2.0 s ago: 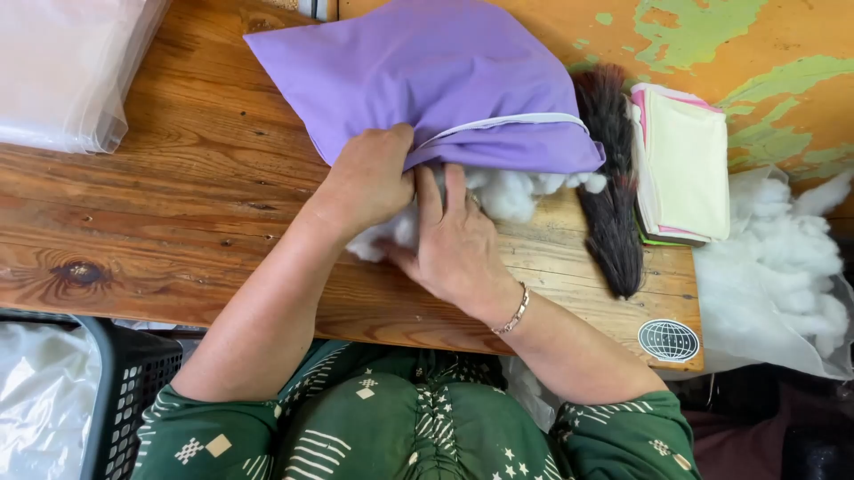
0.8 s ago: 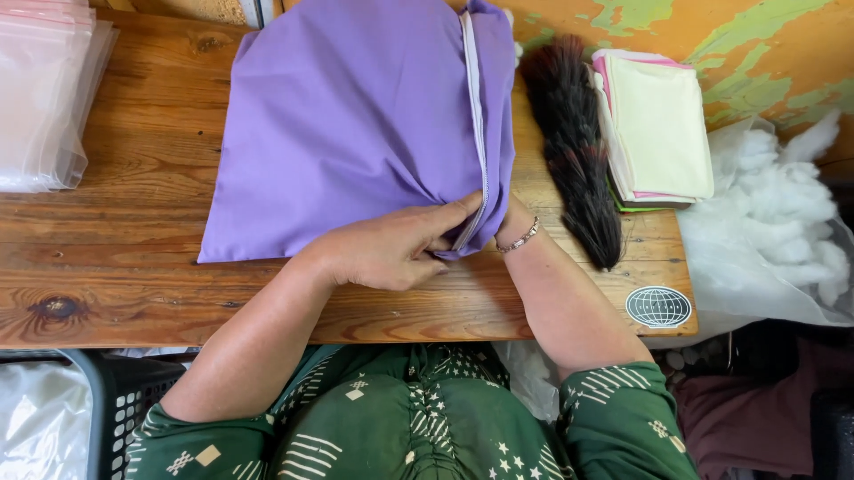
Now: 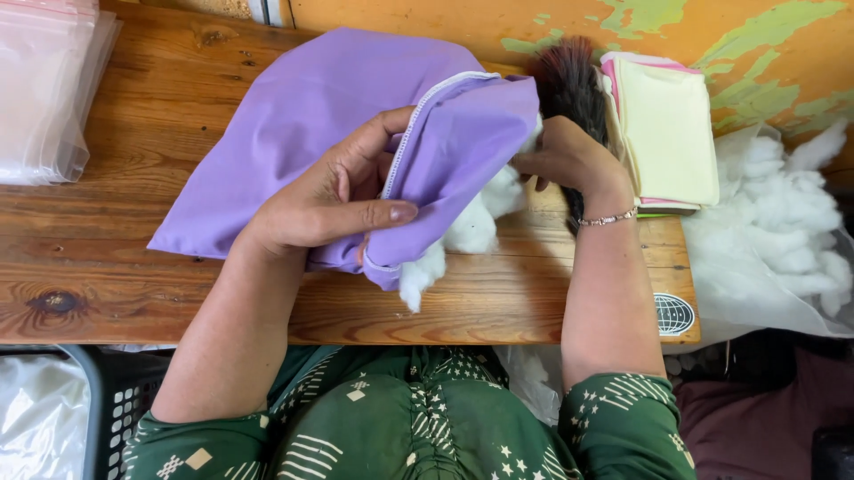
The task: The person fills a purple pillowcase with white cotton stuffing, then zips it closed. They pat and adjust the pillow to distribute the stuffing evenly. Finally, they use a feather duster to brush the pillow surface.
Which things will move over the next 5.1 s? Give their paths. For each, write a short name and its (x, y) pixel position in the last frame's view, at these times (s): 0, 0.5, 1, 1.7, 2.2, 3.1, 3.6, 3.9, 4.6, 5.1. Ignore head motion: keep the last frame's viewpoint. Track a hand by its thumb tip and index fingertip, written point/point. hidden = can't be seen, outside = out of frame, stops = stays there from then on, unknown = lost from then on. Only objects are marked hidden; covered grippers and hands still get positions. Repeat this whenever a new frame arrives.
purple pillowcase: (340, 147) (323, 151) (299, 148) (308, 160) (350, 154) (342, 125) (348, 122) (344, 117) (332, 114) (330, 114)
large bunch of white cotton stuffing: (474, 220) hidden hidden (437, 221) (430, 198) (439, 153) hidden hidden hidden hidden
left hand: (411, 215)/(436, 122) (418, 268)/(445, 272) (438, 164)/(424, 122) (394, 182)/(414, 171) (391, 158)/(386, 154) (394, 120)/(364, 72) (448, 191)/(389, 54) (457, 203)/(442, 166) (374, 228)/(395, 206) (424, 209)/(388, 104)
right hand: (514, 162)/(527, 178) (470, 133)/(460, 132) (450, 161)/(441, 155) (511, 154)/(500, 127) (537, 161)/(541, 128) (537, 123)/(578, 104) (425, 186)/(416, 175) (412, 185)/(396, 167) (523, 83)/(545, 55) (496, 102)/(521, 44)

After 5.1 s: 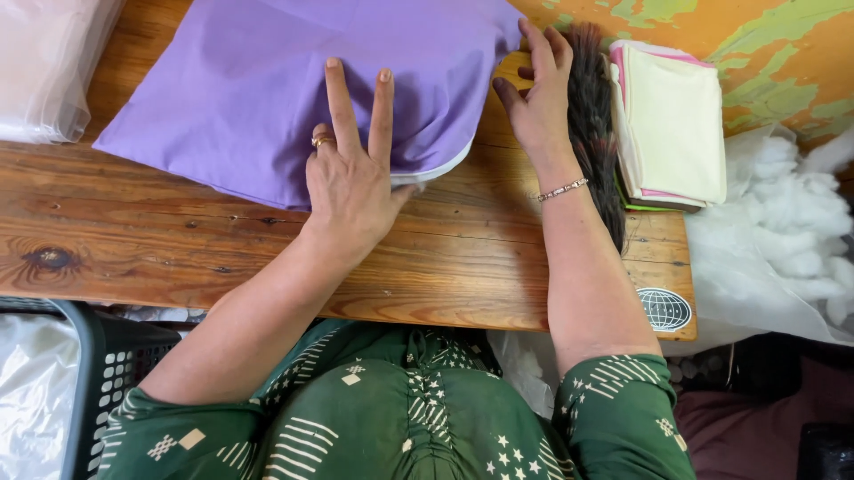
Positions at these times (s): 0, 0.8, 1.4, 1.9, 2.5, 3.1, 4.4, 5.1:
purple pillowcase: (327, 87) (373, 102) (404, 144) (408, 105) (399, 115) (405, 149) (416, 187) (503, 209)
large bunch of white cotton stuffing: hidden (384, 187) (367, 233) (389, 219) (415, 202) hidden hidden hidden
left hand: (418, 189)/(382, 75) (286, 123)/(294, 90) (293, 216)/(304, 190) (347, 240)/(314, 221) (253, 186)/(243, 138) (412, 251)/(428, 120) (386, 200)/(460, 168) (471, 233)/(483, 167)
right hand: (497, 84)/(523, 23) (545, 146)/(581, 149) (500, 248)/(525, 189) (427, 157)/(440, 88) (595, 203)/(581, 145) (490, 145)/(528, 78) (594, 318)/(596, 325) (543, 354)/(549, 346)

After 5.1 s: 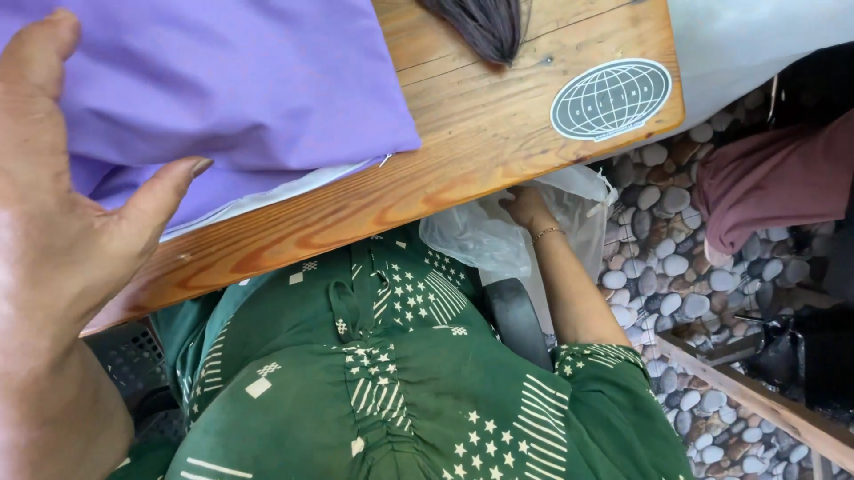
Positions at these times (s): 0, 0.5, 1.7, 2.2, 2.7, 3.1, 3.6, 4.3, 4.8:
purple pillowcase: (213, 87) (197, 102) (174, 115) (43, 183) outside outside outside outside outside
small wad of white cotton: hidden hidden hidden (547, 280) (213, 416) (111, 388) (1, 358) hidden hidden
left hand: (194, 155)/(59, 27) (170, 172)/(45, 60) (106, 214)/outside outside outside outside outside outside (6, 254)/outside
right hand: (499, 201)/(507, 187) (484, 218)/(490, 202) (484, 220)/(487, 203) (535, 294)/(540, 284) (224, 444)/(203, 426) outside (29, 343)/outside outside (38, 250)/(76, 281)

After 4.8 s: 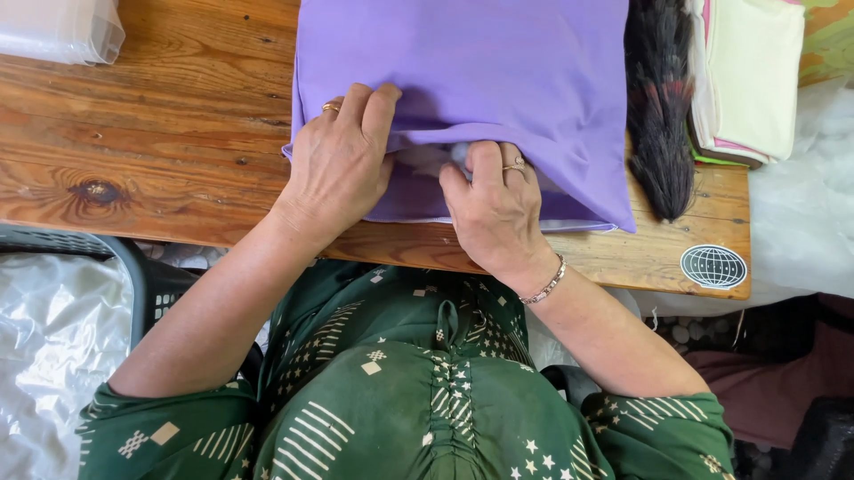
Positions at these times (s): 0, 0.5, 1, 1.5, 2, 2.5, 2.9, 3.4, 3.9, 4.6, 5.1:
purple pillowcase: (460, 87) (466, 94) (467, 106) (455, 116) (452, 116) (448, 116) (447, 116) (513, 120) (523, 122) (438, 132) (435, 134)
left hand: (379, 155)/(390, 94) (387, 177)/(405, 130) (542, 277)/(531, 261) (592, 248)/(577, 240) (580, 239)/(561, 247) (577, 242)/(571, 244) (566, 241)/(555, 245) (414, 235)/(421, 243) (389, 232)/(383, 205) (560, 349)/(586, 314) (429, 74)/(436, 16)
right hand: (470, 160)/(465, 186) (462, 218)/(449, 203) (635, 213)/(634, 212) (613, 218)/(606, 231) (601, 220)/(593, 237) (600, 217)/(595, 239) (593, 219)/(590, 241) (691, 203)/(691, 228) (702, 210)/(706, 208) (637, 103)/(621, 64) (451, 138)/(491, 72)

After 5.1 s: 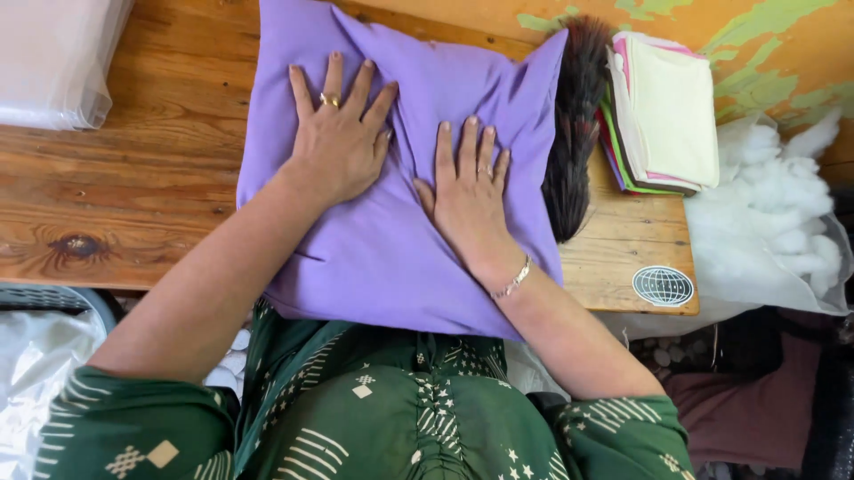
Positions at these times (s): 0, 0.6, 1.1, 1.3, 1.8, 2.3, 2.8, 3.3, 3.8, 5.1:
purple pillowcase: (400, 180) (416, 206) (415, 203) (422, 203) (402, 188) (422, 180) (454, 197) (476, 190) (425, 222) (422, 168)
left hand: (390, 130)/(393, 83) (420, 170)/(408, 136) (405, 165)/(381, 123) (411, 178)/(398, 125) (412, 129)/(411, 80) (403, 101)/(384, 73) (446, 170)/(419, 108) (448, 195)/(433, 190) (399, 274)/(391, 204) (423, 144)/(396, 70)
right hand: (415, 184)/(446, 126) (408, 139)/(443, 94) (515, 147)/(528, 129) (536, 139)/(548, 129) (425, 184)/(440, 130) (505, 95)/(494, 57) (473, 201)/(499, 154) (478, 164)/(499, 151) (513, 169)/(519, 120) (481, 89)/(527, 58)

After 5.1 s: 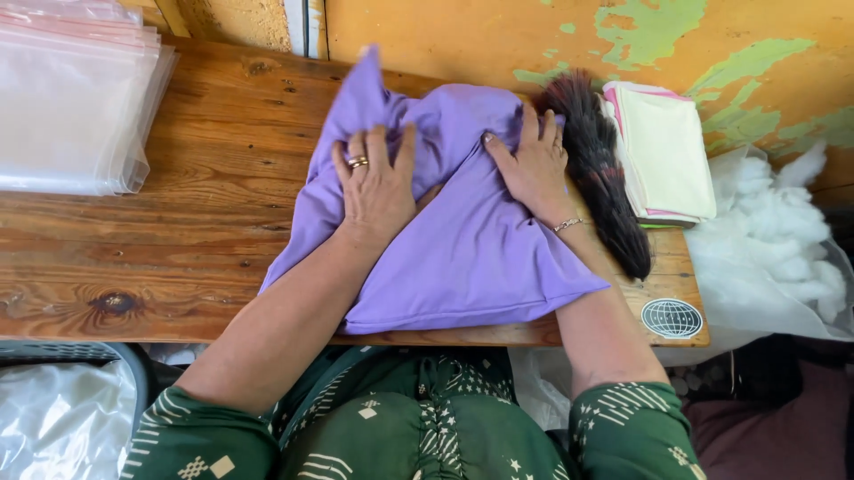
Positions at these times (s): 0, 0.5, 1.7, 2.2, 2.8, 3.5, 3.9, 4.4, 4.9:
purple pillowcase: (434, 213) (430, 232) (431, 216) (441, 179) (465, 239) (433, 266) (444, 233) (429, 218) (447, 257)
left hand: (433, 191)/(408, 127) (435, 212)/(426, 159) (374, 157)/(367, 140) (455, 320)/(447, 310) (407, 296)/(408, 284) (427, 203)/(415, 186) (432, 214)/(393, 198) (438, 192)/(411, 137) (453, 242)/(430, 197)
right hand: (485, 139)/(527, 109) (450, 158)/(458, 160) (508, 154)/(520, 126) (541, 146)/(571, 125) (566, 166)/(569, 158) (449, 194)/(454, 179) (545, 147)/(560, 143) (475, 173)/(492, 165) (512, 156)/(530, 152)

